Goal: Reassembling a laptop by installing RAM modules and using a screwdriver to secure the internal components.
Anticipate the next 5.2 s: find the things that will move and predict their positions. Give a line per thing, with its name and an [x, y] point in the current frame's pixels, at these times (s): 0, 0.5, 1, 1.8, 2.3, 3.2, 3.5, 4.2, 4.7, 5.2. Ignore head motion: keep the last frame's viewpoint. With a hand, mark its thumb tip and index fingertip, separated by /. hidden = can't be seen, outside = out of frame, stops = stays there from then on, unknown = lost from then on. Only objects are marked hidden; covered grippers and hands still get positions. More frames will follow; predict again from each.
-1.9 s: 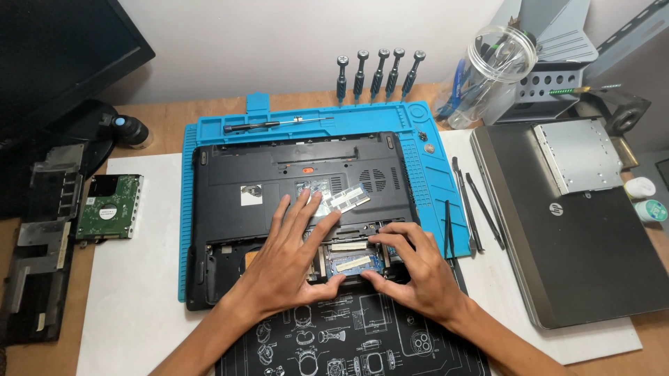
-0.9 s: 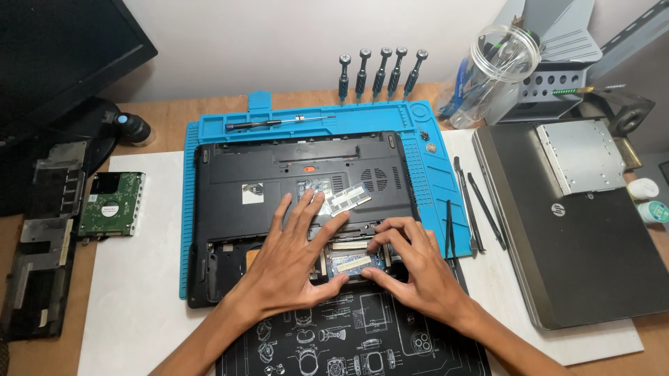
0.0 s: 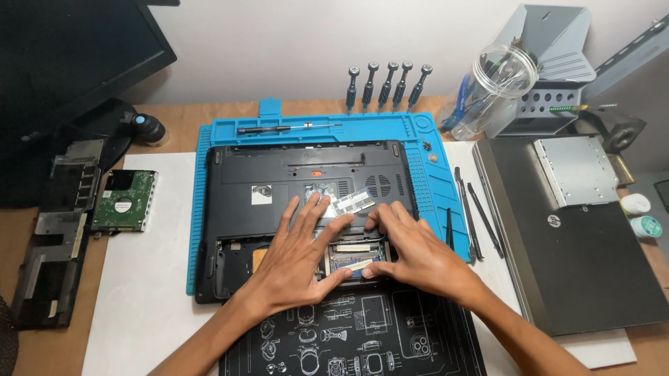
RAM module with white label: [353, 203] [359, 208] [356, 252] [361, 257] [358, 263] [363, 263] [363, 265] [356, 259] stops
left hand: [352, 273]/[353, 218] [357, 272]/[342, 207] [347, 256]/[348, 227] [355, 263]/[358, 245] [354, 266]/[366, 236] [344, 254]/[354, 231] [345, 248]/[348, 234] [339, 253]/[347, 230] [342, 271]/[345, 237] [349, 277]/[350, 232]
right hand: [361, 275]/[371, 234] [367, 217]/[367, 199] [378, 257]/[374, 257] [377, 265]/[377, 257] [377, 257]/[369, 263] [384, 258]/[384, 261] [380, 269]/[382, 272] [377, 263]/[374, 268] [378, 262]/[372, 265] [378, 261]/[378, 250]

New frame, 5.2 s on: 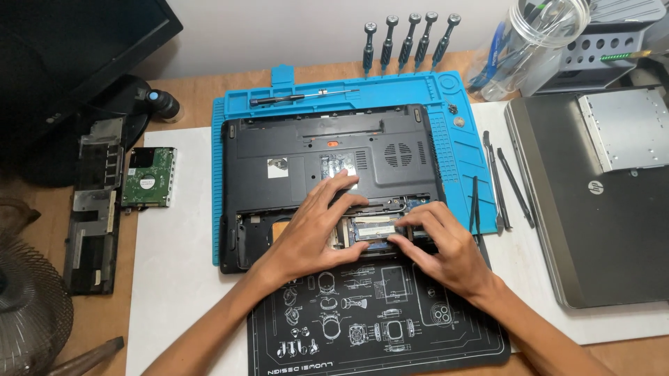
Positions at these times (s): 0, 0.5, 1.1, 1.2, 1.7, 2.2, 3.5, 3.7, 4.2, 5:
RAM module with white label: [374, 229] [374, 230] [375, 229] [374, 230] [375, 229] [374, 229] [373, 243] stops
silver coin cell battery: [459, 121] [459, 121] [459, 121] [459, 121] [459, 121] [459, 121] hidden hidden hidden [331, 200]
clump of small black screws: [453, 109] [453, 109] [453, 109] [453, 109] [453, 109] [453, 109] hidden hidden hidden [337, 202]
left hand: [367, 250]/[367, 205] [368, 245]/[368, 205] [368, 246]/[368, 206] [368, 244]/[369, 206] [370, 244]/[369, 205] [370, 245]/[368, 206] [368, 241]/[370, 205] [370, 244]/[369, 207] [364, 240]/[363, 207] [343, 204]/[345, 180]
right hand: [396, 234]/[396, 223] [395, 238]/[398, 222] [392, 236]/[395, 235] [392, 236]/[395, 235] [393, 235]/[400, 228] [392, 236]/[399, 226] [463, 125]/[450, 97] [446, 114]/[443, 104] [433, 119]/[433, 112] [347, 204]/[343, 189]

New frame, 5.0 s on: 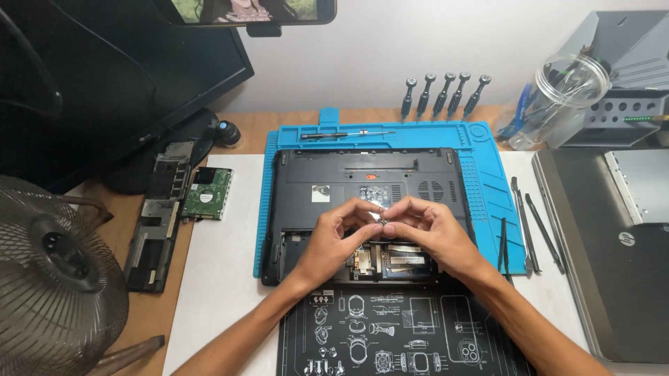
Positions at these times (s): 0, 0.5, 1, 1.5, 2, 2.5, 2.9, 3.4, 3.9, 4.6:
black laptop: [369, 214] [369, 214] [369, 214] [369, 214] [370, 216] [371, 222] [373, 233] stops
silver coin cell battery: [379, 219] [377, 230] [356, 220] [338, 211] [341, 218] [341, 218] [341, 218] [347, 229] hidden hidden
clump of small black screws: [385, 221] [385, 227] [402, 207] [397, 207] [406, 224] stops
left hand: [382, 229]/[386, 207] [382, 233]/[385, 223] [353, 210]/[355, 206] [338, 201]/[340, 199] [298, 175]/[271, 160] [302, 178]/[274, 167] [302, 192]/[280, 172] [351, 232]/[349, 217] [349, 228]/[346, 222] [338, 201]/[343, 190]
right hand: [385, 230]/[381, 216] [386, 227]/[384, 219] [404, 212]/[402, 198] [396, 214]/[392, 195] [446, 182]/[469, 195] [443, 187]/[470, 197] [454, 196]/[480, 215] [403, 237]/[402, 220] [393, 228]/[392, 215] [363, 224]/[366, 221]

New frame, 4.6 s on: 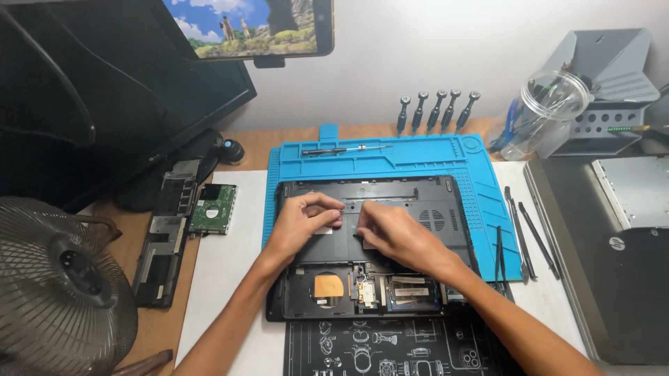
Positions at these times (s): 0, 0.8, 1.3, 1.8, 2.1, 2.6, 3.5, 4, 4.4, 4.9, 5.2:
long screwdriver with blue cap: [338, 150] [338, 150] [338, 150] [338, 150] [338, 150] [338, 150] [335, 156] [414, 137] [423, 159] [426, 158] [422, 162]
silver coin cell battery: hidden [476, 163] [482, 176] stops
left hand: [340, 214]/[345, 203] [361, 223]/[360, 210] [363, 226]/[365, 217] [364, 230]/[368, 223] [358, 222]/[366, 214] [266, 196]/[264, 202] [275, 203]/[276, 206] [314, 179]/[310, 171] [386, 200]/[391, 176] [391, 195]/[393, 183] [390, 186]/[390, 180]
right hand: [364, 235]/[367, 232] [479, 165]/[477, 161] [500, 172]/[494, 170] [518, 213]/[515, 220] [504, 206]/[503, 214] [439, 198]/[441, 190] [350, 153]/[343, 149] [414, 132]/[421, 121] [430, 144]/[435, 131] [425, 147]/[434, 136] [422, 150]/[432, 139]

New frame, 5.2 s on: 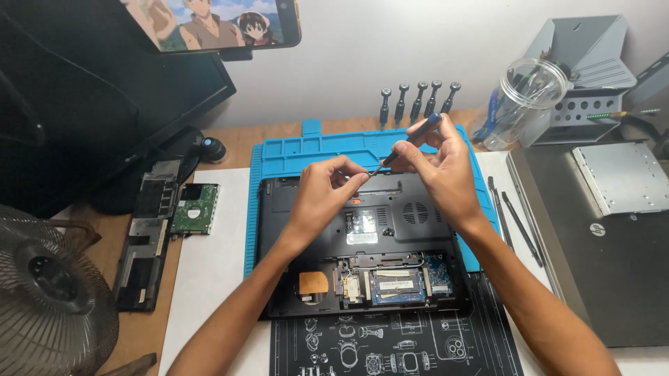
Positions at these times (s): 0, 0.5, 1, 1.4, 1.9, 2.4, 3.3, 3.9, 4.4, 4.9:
long screwdriver with blue cap: [397, 154] [402, 148] [432, 127] [437, 128] [479, 119] [469, 120] [468, 124] [464, 125] [448, 124] [260, 154]
left hand: [367, 179]/[368, 174] [363, 170]/[366, 167] [359, 165]/[350, 160] [362, 168]/[355, 162] [367, 234]/[370, 198] [338, 206]/[348, 182] [288, 191]/[291, 169] [295, 195]/[299, 173] [268, 183]/[280, 179] [263, 186]/[270, 178]
right hand: [396, 141]/[406, 130] [411, 130]/[425, 122] [453, 108]/[468, 101] [456, 112]/[470, 107] [481, 106]/[506, 74] [476, 106]/[509, 77] [472, 107]/[494, 81] [463, 109]/[487, 82] [458, 108]/[496, 84] [266, 149]/[268, 125]

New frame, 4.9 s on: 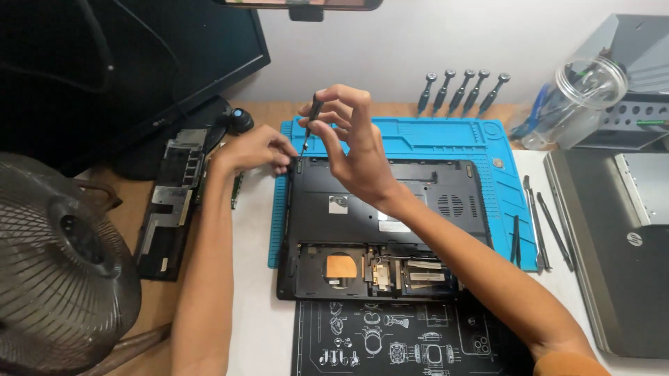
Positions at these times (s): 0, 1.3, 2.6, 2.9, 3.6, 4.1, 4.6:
long screwdriver with blue cap: [309, 127] [457, 154] [462, 154] [461, 153] [473, 146] stops
left hand: [289, 163]/[297, 157] [389, 200]/[396, 194] [392, 200]/[397, 191] [393, 202]/[397, 192] [426, 175]/[432, 165] [431, 172]/[433, 164] [426, 167]/[427, 163]
right hand: [315, 123]/[322, 96] [455, 148]/[481, 118] [466, 137]/[485, 121] [462, 141]/[479, 120] [470, 141]/[521, 113] [481, 137]/[544, 128] [481, 139]/[536, 131]

